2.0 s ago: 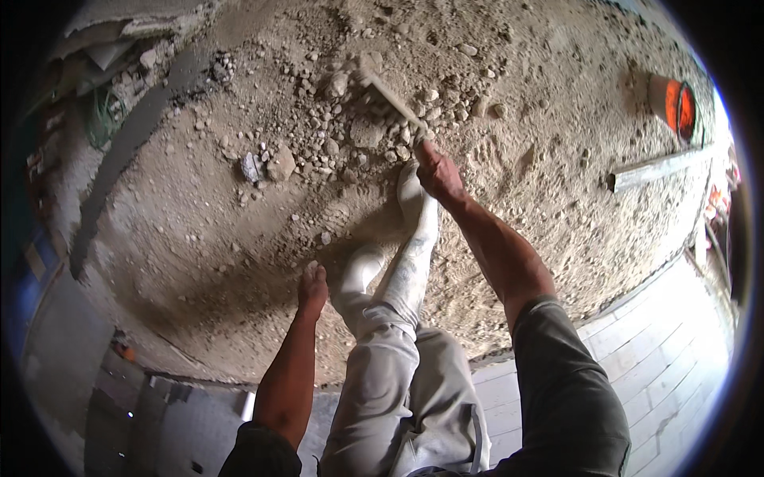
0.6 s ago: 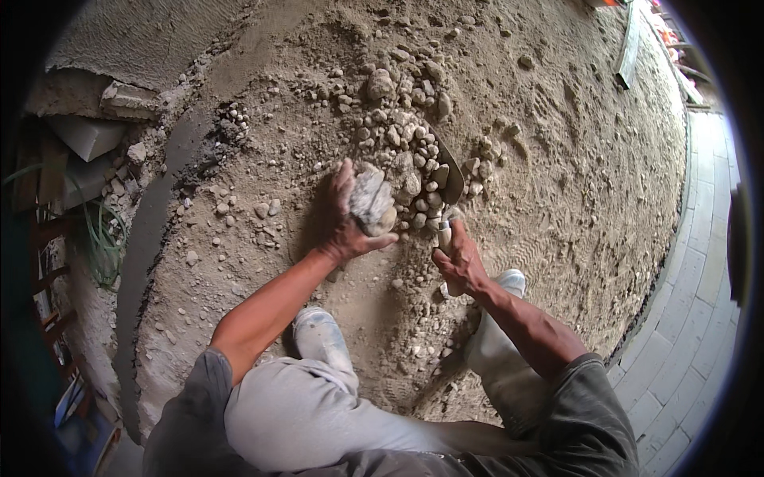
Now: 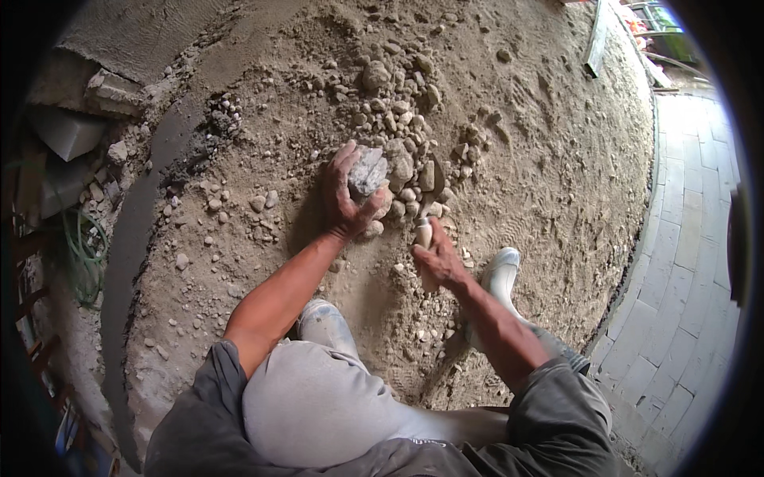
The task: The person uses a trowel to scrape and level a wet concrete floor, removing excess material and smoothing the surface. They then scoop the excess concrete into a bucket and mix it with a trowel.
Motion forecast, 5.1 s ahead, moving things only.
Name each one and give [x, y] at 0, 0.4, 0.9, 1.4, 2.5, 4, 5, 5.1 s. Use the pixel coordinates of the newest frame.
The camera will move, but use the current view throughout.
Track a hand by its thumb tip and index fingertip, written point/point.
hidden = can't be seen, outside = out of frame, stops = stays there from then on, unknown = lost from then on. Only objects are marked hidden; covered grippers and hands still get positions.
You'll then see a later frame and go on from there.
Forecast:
steel trowel with wooden handle: [432, 197] [381, 233] [237, 207] [104, 173] [422, 44] [428, 215] [432, 229] [424, 226]
grey concrete chunk: [366, 172] [332, 172] [158, 217] hidden hidden hidden hidden hidden
large tan rubble chunks: [399, 171] [352, 158] [140, 211] hidden hidden hidden hidden hidden
handful of small stones: hidden hidden hidden hidden [391, 123] [393, 230] [392, 227] [388, 224]
left hand: [380, 193]/[355, 156] [344, 188]/[318, 156] [171, 221]/[155, 208] [81, 172]/[88, 190] [319, 128]/[301, 101] [361, 236]/[358, 198] [371, 249]/[361, 202] [377, 246]/[365, 198]
right hand: [415, 252]/[420, 232] [370, 266]/[377, 244] [256, 269]/[253, 239] [127, 211]/[131, 198] [444, 97]/[447, 102] [455, 269]/[460, 261] [421, 288]/[426, 277] [411, 291]/[416, 275]

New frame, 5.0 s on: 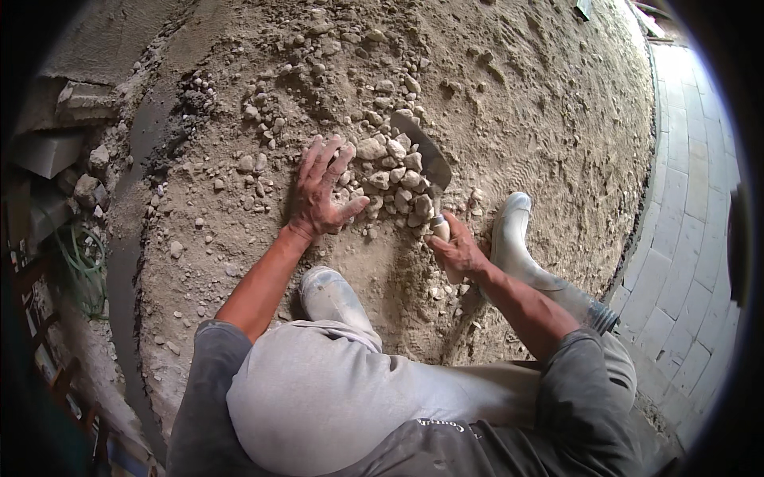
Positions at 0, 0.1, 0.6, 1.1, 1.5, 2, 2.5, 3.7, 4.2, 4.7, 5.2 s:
steel trowel with wooden handle: [432, 171] [423, 169] [400, 205] [244, 167] [197, 107] [358, 171] [342, 42] [426, 207] [361, 198] [307, 175] [443, 113]
handful of small stones: [388, 173] [383, 170] [366, 162] [217, 143] [108, 152] [109, 143] stops
handful of small stones: hidden hidden hidden hidden [390, 209] [390, 209] [390, 209] [386, 204] [347, 191] [199, 151] [202, 156]
left hand: [368, 197]/[350, 148] [374, 193]/[353, 144] [360, 167]/[342, 144] [192, 153]/[186, 145] [129, 152]/[116, 147] [294, 150]/[290, 124] [303, 195]/[276, 167] [363, 233]/[357, 179] [347, 210]/[324, 174] [241, 170]/[212, 146] [331, 161]/[316, 117]
right hand: [428, 235]/[432, 223] [418, 239]/[421, 222] [387, 256]/[393, 225] [259, 230]/[267, 200] [245, 162]/[245, 140] [417, 175]/[419, 170] [411, 58]/[408, 58] [424, 265]/[430, 257] [355, 271]/[364, 255] [372, 203]/[374, 193] [458, 175]/[471, 167]

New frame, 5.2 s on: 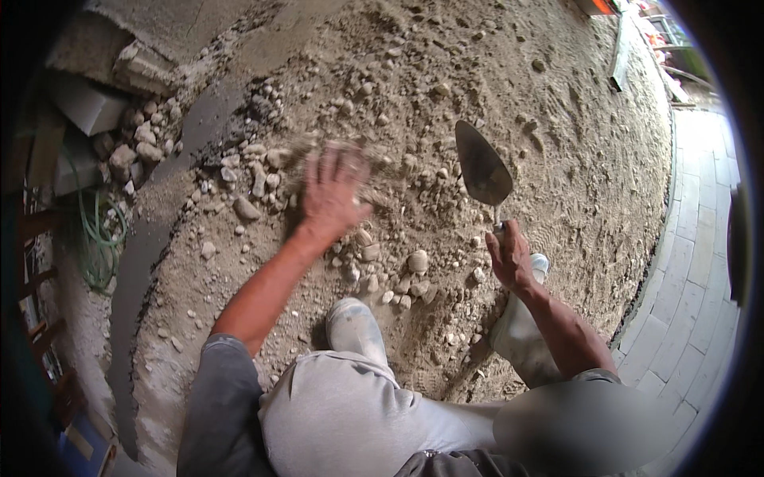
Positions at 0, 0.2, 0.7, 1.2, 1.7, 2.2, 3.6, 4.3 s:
steel trowel with wooden handle: [487, 176] [499, 180] [497, 208] [499, 196] [521, 181] [522, 185] [513, 202] [683, 325]
left hand: [377, 204]/[371, 158] [368, 124]/[350, 85] [413, 32]/[398, 10] [459, 79]/[462, 55] [416, 311]/[439, 296] [466, 220]/[468, 187] [390, 329]/[393, 312] [659, 402]/[606, 406]
right hand: [491, 237]/[503, 231] [496, 241]/[507, 237] [482, 269]/[491, 268] [482, 254]/[492, 253] [498, 239]/[508, 233] [501, 245]/[506, 245] [501, 247]/[503, 250] [676, 362]/[668, 362]

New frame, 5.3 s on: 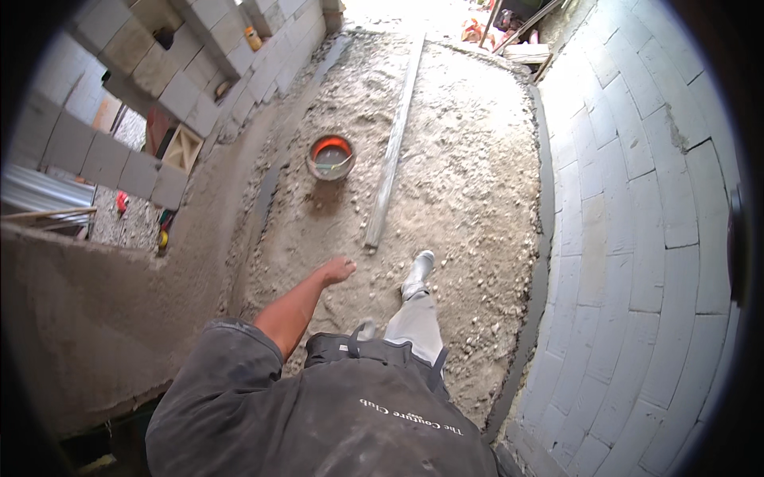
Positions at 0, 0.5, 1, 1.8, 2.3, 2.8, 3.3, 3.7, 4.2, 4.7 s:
steel trowel with wooden handle: [466, 316] [503, 255] [517, 201] [464, 107] [351, 66] [370, 39] [353, 59] [350, 70] [350, 71] [348, 65]
orange mortar bucket with yellow handle: [331, 159] [331, 159] [331, 159] [331, 161] [339, 98] [340, 61] [346, 80] [349, 85] stops
left hand: [354, 266]/[350, 267] [358, 218]/[356, 224] [350, 178]/[340, 190] [324, 165]/[325, 169] [333, 103]/[337, 102] [343, 53]/[344, 55] [333, 84]/[340, 92] [328, 89]/[334, 101] [325, 93]/[332, 96] [323, 93]/[327, 95]
right hand: [437, 369]/[440, 372] [505, 271]/[509, 282] [527, 221]/[537, 218] [477, 110]/[484, 108] [372, 62]/[374, 64] [376, 46]/[383, 47] [359, 60]/[360, 59] [367, 64]/[363, 65] [364, 65]/[362, 67] [343, 64]/[341, 63]

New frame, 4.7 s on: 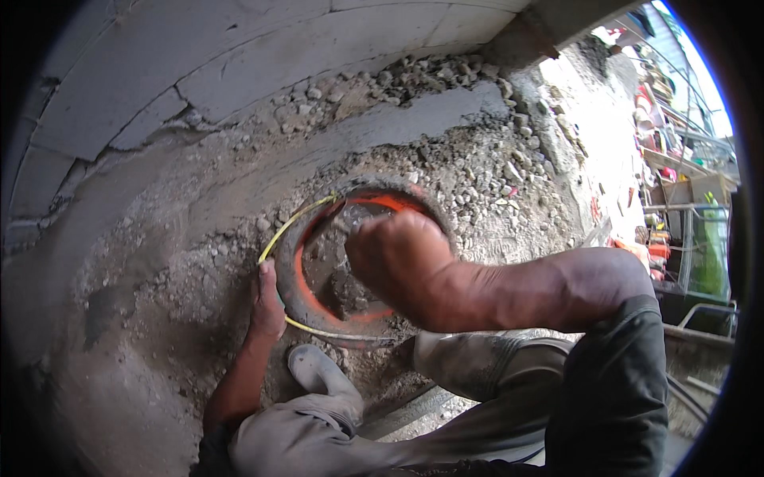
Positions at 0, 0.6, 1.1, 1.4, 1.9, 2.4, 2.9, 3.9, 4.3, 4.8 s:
steel trowel with wooden handle: [414, 241] [435, 223] [418, 246] [394, 274] [431, 266] [388, 305] [388, 282] [401, 321] [387, 324] [358, 324]
orange mortar bucket with yellow handle: [352, 265] [369, 281] [393, 285] [378, 286] [360, 287] [356, 282] [359, 283] [347, 283] [339, 285] [334, 279]
left hand: [260, 263]/[282, 252] [267, 256]/[282, 244] [300, 244]/[305, 242] [288, 250]/[295, 243] [293, 255]/[308, 252] [287, 253]/[300, 252] [282, 257]/[299, 254] [278, 249]/[298, 250] [278, 253]/[296, 269] [278, 252]/[298, 266]
right hand: [395, 256]/[396, 243] [484, 265]/[491, 252] [447, 297]/[445, 273] [443, 331]/[437, 312] [458, 324]/[457, 310] [400, 357]/[399, 349] [431, 333]/[432, 320] [417, 382]/[412, 372] [397, 383]/[402, 378] [376, 362]/[378, 360]

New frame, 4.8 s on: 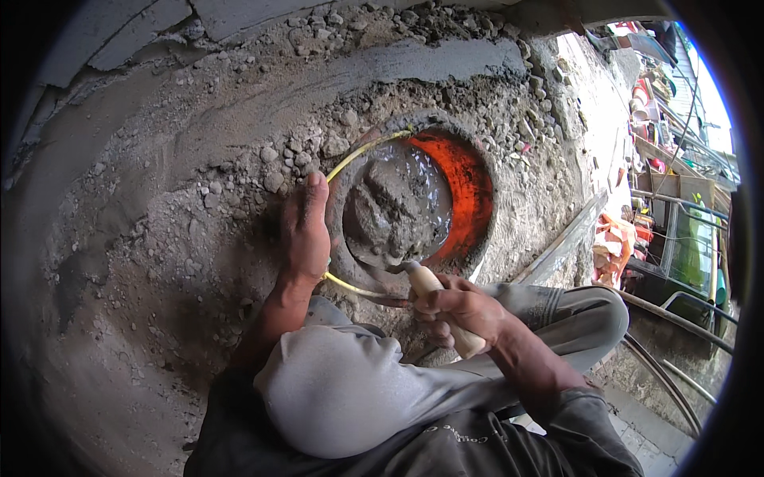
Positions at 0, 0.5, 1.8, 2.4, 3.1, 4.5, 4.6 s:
steel trowel with wooden handle: [406, 267] [431, 231] [411, 276] [409, 252] [440, 221] [448, 223] [441, 226]
orange mortar bucket with yellow handle: [406, 205] [408, 211] [399, 210] [400, 208] [403, 213] [397, 219] [402, 212]
left hand: [309, 175]/[329, 196] [318, 170]/[335, 179] [312, 173]/[332, 185] [305, 174]/[324, 189] [313, 181]/[316, 176] [305, 192]/[312, 187] [307, 198]/[311, 192]
right hand: [431, 312]/[428, 310] [495, 288]/[487, 280] [440, 313]/[442, 314] [451, 280]/[430, 280] [476, 259]/[470, 245] [461, 245]/[460, 230] [446, 267]/[441, 257]

